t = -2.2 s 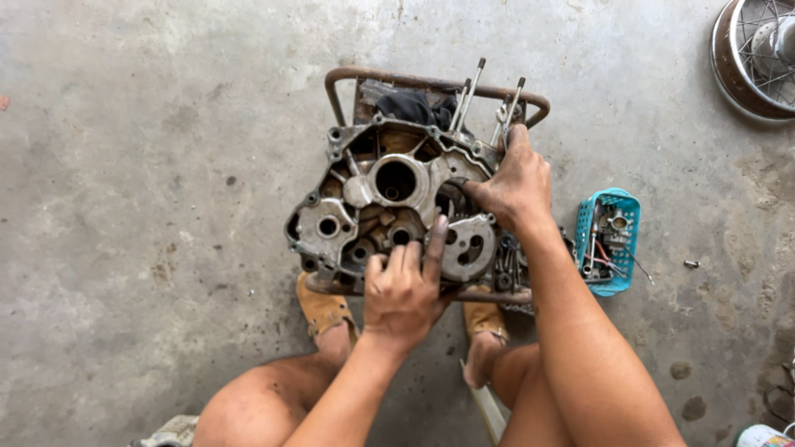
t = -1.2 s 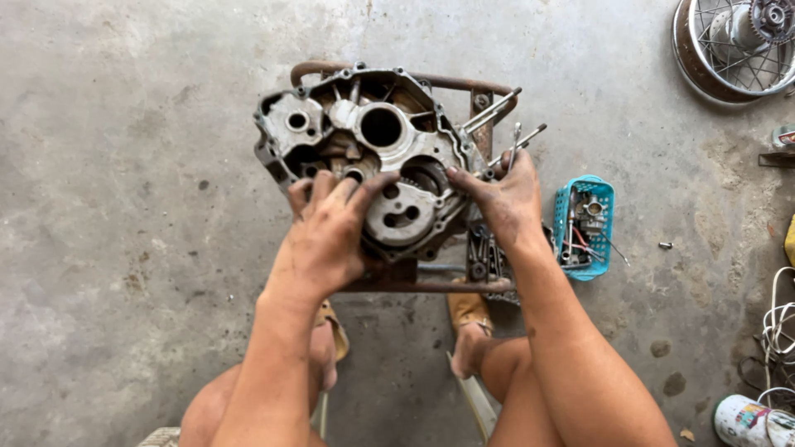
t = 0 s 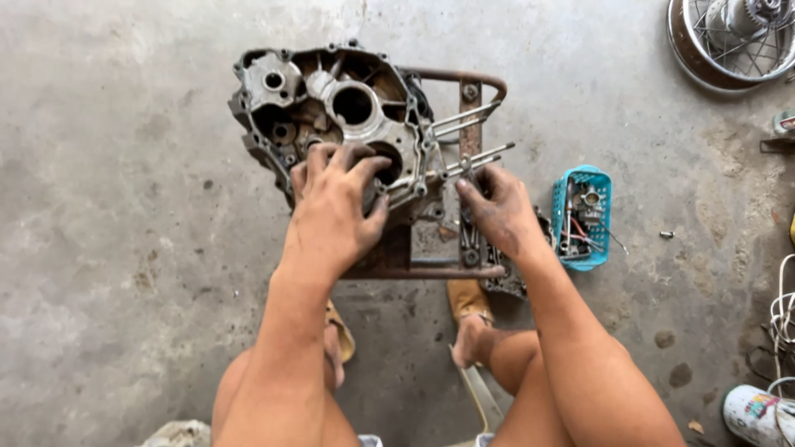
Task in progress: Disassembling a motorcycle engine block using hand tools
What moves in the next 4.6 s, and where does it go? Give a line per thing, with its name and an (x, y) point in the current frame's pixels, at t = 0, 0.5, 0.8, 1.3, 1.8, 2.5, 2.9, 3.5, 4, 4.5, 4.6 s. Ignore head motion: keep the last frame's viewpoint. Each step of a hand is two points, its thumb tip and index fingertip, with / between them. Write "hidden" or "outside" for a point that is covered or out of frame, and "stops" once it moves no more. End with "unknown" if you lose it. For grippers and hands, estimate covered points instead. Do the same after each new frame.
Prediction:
metal engine crankcase with long studs: (338, 134) (348, 144) (351, 148) (351, 150) (351, 146) (346, 140) (337, 142) stops
small steel wrench: (468, 171) hidden hidden hidden hidden (473, 219) (499, 216) (486, 232) (474, 247) stops
left hand: (385, 212)/(389, 175) (392, 215)/(366, 162) (394, 220)/(370, 164) (396, 238)/(368, 163) (386, 247)/(370, 167) (460, 210)/(457, 195) (461, 240)/(464, 241) (454, 253)/(451, 251) (460, 273)/(454, 266) (472, 274)/(463, 257) (470, 273)/(463, 257)
right hand: (457, 194)/(467, 200) (449, 189)/(462, 193) (453, 189)/(459, 170) (460, 172)/(461, 191) (454, 191)/(456, 207) (486, 224)/(489, 221) (494, 241)/(498, 234) (471, 264)/(475, 262) (472, 259)/(474, 258) stops

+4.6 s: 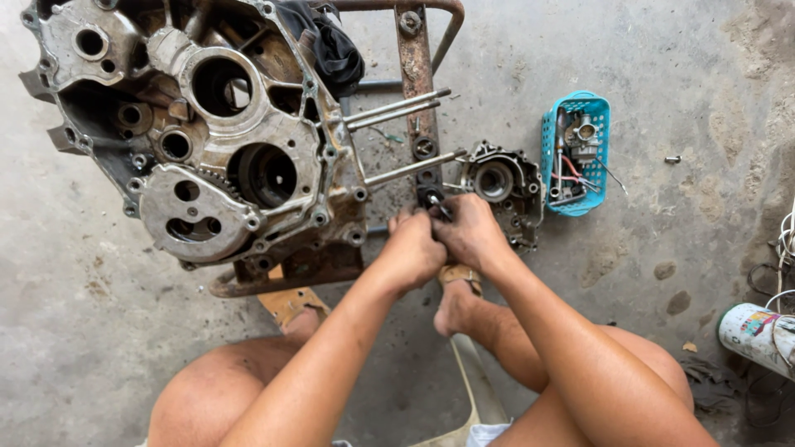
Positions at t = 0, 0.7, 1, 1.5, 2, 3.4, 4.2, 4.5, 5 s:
metal engine crankcase with long studs: (199, 127) (199, 127) (199, 127) (199, 127) (199, 127) (246, 123) (221, 133) (213, 133) (245, 131)
small steel wrench: (441, 209) (440, 208) (436, 213) (441, 208) (456, 199) hidden hidden hidden hidden
left hand: (432, 247)/(427, 225) (430, 226)/(422, 217) (415, 224)/(415, 218) (416, 227)/(413, 222) (415, 233)/(407, 215) (360, 169)/(353, 154) (394, 184)/(378, 178) (384, 178)/(364, 177) (391, 208)/(374, 205)
right hand: (432, 224)/(438, 225) (432, 214)/(439, 224) (426, 218)/(435, 231) (431, 213)/(446, 229) (436, 218)/(455, 227) (430, 151)/(423, 160) (415, 168)/(419, 175) (407, 172)/(414, 178) (430, 170)/(428, 167)

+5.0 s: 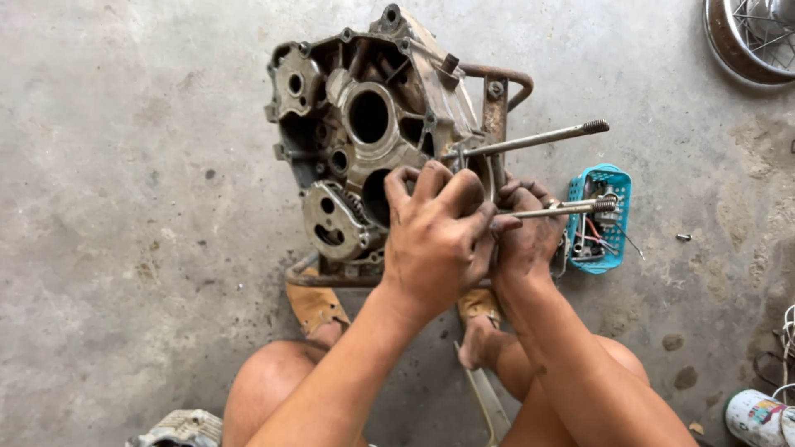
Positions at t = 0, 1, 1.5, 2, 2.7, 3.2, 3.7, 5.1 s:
metal engine crankcase with long studs: (379, 147) (328, 133) (345, 136) (381, 145) (393, 144) (393, 140) (386, 144) (398, 150)
small steel wrench: hidden (465, 160) (474, 155) (485, 149) (464, 190) (492, 175) hidden hidden
left hand: (499, 220)/(484, 216) (351, 190)/(243, 147) (361, 207)/(271, 127) (357, 222)/(301, 113) (340, 181)/(288, 138) (374, 255)/(338, 261) (424, 259)/(403, 238) (433, 237)/(372, 247)
right hand: (503, 200)/(503, 197) (405, 191)/(424, 143) (398, 166)/(400, 161) (425, 177)/(430, 179) (413, 190)/(431, 202) (465, 156)/(457, 179) (462, 162)/(470, 124) (436, 144)/(462, 69)

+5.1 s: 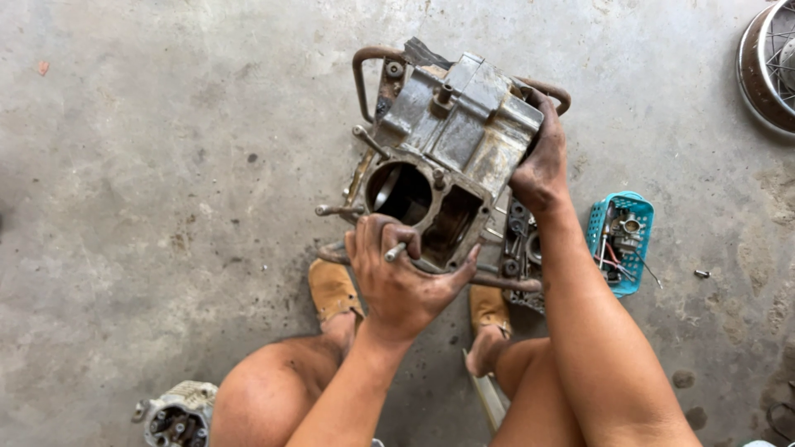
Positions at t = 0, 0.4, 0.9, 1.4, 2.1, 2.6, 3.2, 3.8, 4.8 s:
metal engine crankcase with long studs: (445, 159) (447, 156) (443, 190) (434, 176) (426, 184) (430, 177) (419, 179) (429, 173) (436, 171)
left hand: (474, 243)/(416, 246) (473, 237)/(400, 224) (429, 232)/(370, 172) (395, 187)/(343, 135) (357, 103)/(334, 116) (405, 191)/(280, 89) (373, 225)/(338, 213) (337, 151)/(333, 156) (367, 134)/(361, 162)
right hand: (478, 159)/(512, 91) (482, 153)/(518, 89) (492, 170)/(520, 146) (481, 179)/(542, 131) (497, 205)/(502, 168) (517, 193)/(516, 173) (517, 184)/(516, 151) (515, 186)/(515, 171) (511, 178)/(506, 179)

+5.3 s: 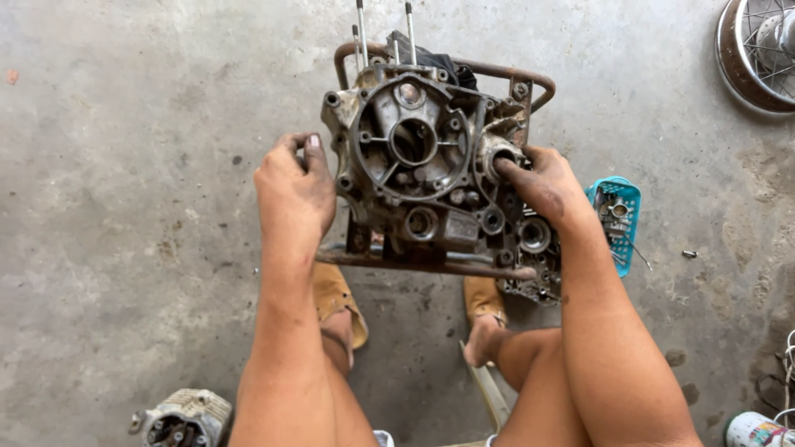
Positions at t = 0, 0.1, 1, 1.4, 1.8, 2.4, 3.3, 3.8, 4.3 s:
left hand: (308, 143)/(318, 147) (306, 150)/(316, 148) (430, 204)/(441, 185) (426, 234)/(426, 226) (425, 240)/(431, 229) (416, 239)/(419, 239) (415, 242)/(416, 235) (419, 246)/(421, 233) (428, 258)/(431, 255)
right hand: (490, 170)/(505, 174) (492, 168)/(505, 171) (433, 237)/(431, 233) (453, 236)/(445, 226) (449, 238)/(441, 230) (453, 236)/(442, 235) (457, 239)/(439, 233) (438, 250)/(434, 239) (517, 188)/(501, 193)

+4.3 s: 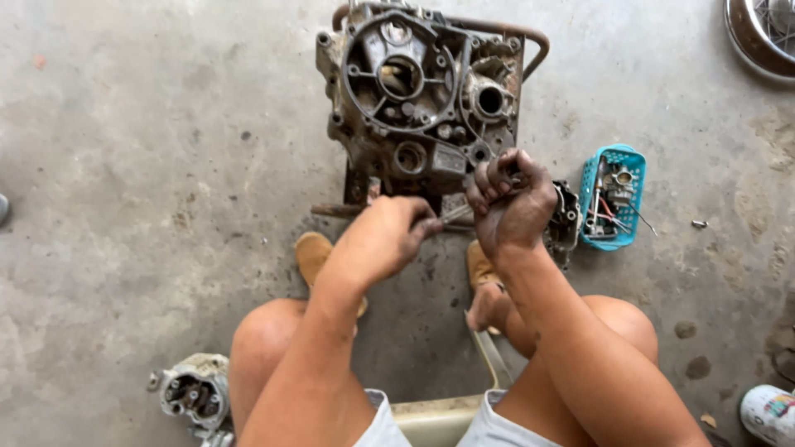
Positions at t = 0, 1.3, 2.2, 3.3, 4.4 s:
small steel wrench: (457, 215) (443, 210) (434, 236) (448, 212) (429, 226)
left hand: (428, 231)/(433, 230) (418, 199)/(417, 210) (419, 202)/(411, 215) stops
right hand: (517, 159)/(502, 164) (454, 227)/(448, 223) (439, 233)/(430, 238) (454, 228)/(450, 238) (425, 229)/(415, 235)

